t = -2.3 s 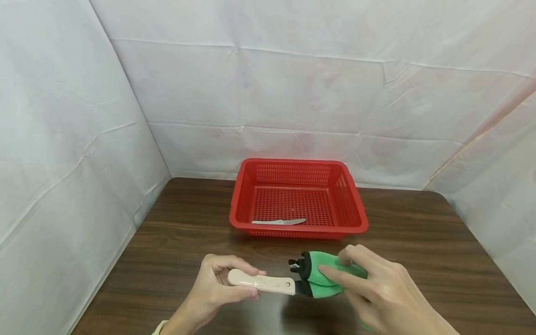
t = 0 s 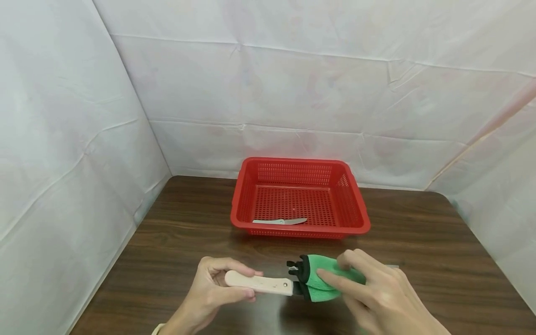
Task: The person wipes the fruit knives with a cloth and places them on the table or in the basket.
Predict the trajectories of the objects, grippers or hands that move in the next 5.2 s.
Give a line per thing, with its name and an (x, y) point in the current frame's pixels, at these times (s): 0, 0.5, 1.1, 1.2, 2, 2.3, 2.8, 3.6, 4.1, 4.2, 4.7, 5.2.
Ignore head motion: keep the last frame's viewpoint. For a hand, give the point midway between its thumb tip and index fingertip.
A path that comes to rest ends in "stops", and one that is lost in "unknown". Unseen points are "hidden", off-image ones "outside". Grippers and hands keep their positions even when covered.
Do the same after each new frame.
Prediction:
pink-handled fruit knife: (282, 287) (284, 284) (276, 283) (276, 284) (285, 287) (286, 285) (274, 284) (268, 274) (270, 282) (272, 279) (278, 280) (279, 277)
green cloth with black trim: (332, 278) (327, 283) (340, 285) (340, 284) (331, 279) (327, 281) (334, 285) (351, 282) (352, 276) (352, 274) (345, 265) (318, 275)
left hand: (250, 287) (253, 284) (243, 285) (243, 285) (255, 286) (255, 285) (241, 285) (235, 276) (241, 272) (242, 274) (247, 280) (254, 277)
right hand: (324, 285) (313, 298) (331, 300) (332, 299) (325, 285) (314, 297) (328, 300) (347, 294) (351, 281) (352, 280) (340, 269) (310, 282)

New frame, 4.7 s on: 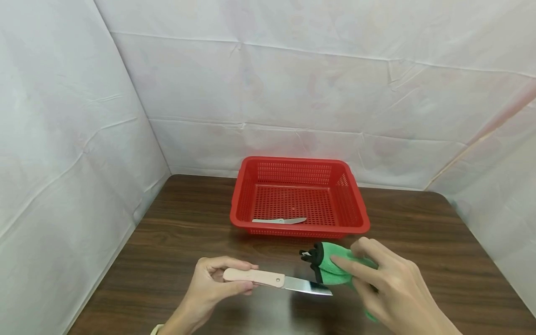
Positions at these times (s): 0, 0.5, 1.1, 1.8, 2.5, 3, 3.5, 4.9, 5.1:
green cloth with black trim: (345, 266) (318, 276) (322, 279) (337, 278) (328, 272) (322, 277) (328, 280) (327, 273) (323, 276)
right hand: (340, 270) (311, 283) (313, 293) (330, 288) (323, 281) (313, 289) (319, 294) (322, 280) (317, 284)

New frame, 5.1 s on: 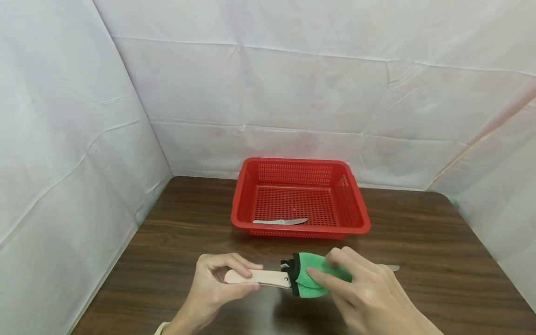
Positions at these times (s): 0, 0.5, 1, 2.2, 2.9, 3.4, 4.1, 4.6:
pink-handled fruit knife: (281, 278) (276, 279) (267, 277) (279, 277) (267, 276) (264, 269) (269, 237) (277, 217)
green cloth with black trim: (322, 275) (324, 279) (333, 280) (321, 275) (339, 279) (348, 273) (358, 279) (367, 284)
left hand: (250, 284) (245, 284) (234, 285) (249, 285) (234, 284) (231, 277) (240, 245) (253, 220)
right hand: (315, 284) (314, 292) (327, 290) (312, 287) (332, 291) (345, 283) (357, 284) (365, 288)

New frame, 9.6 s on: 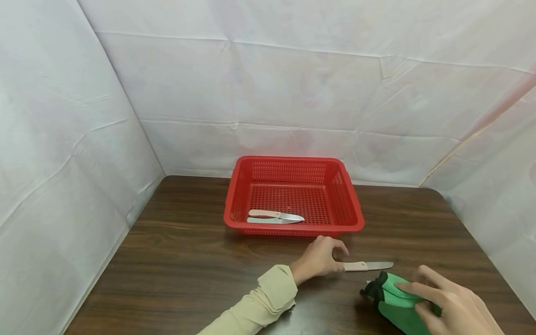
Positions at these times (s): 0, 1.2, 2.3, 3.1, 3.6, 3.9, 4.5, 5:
pink-handled fruit knife: (361, 266) (360, 264) (341, 250) (315, 277) (311, 285) (301, 277) (294, 275) (280, 275)
green cloth with black trim: (400, 301) (403, 303) (403, 300) (385, 270) (358, 265) (341, 271) (337, 275) (351, 276)
left hand: (347, 266) (347, 267) (317, 254) (284, 277) (279, 286) (272, 280) (261, 276) (244, 278)
right hand: (410, 300) (414, 304) (414, 298) (396, 253) (363, 253) (341, 267) (334, 285) (350, 286)

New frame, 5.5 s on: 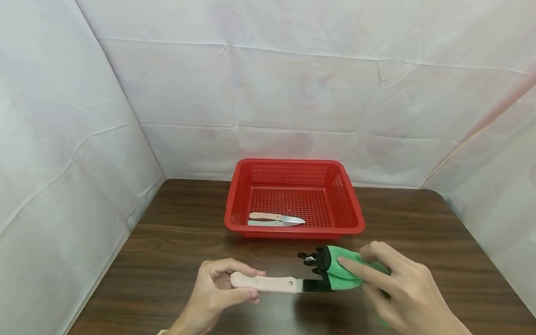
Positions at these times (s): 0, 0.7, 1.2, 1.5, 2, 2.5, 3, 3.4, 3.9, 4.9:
pink-handled fruit knife: (289, 285) (291, 280) (277, 284) (278, 285) (280, 284) (290, 281) (288, 280) (274, 280) (275, 283) (281, 279)
green cloth with black trim: (353, 271) (332, 279) (344, 283) (348, 282) (347, 274) (332, 277) (330, 280) (343, 281) (349, 277) (334, 279)
left hand: (252, 285) (256, 282) (240, 287) (238, 289) (242, 287) (255, 285) (250, 284) (234, 287) (237, 288) (242, 283)
right hand: (354, 272) (327, 290) (338, 295) (341, 292) (346, 278) (332, 281) (327, 290) (340, 291) (348, 281) (331, 290)

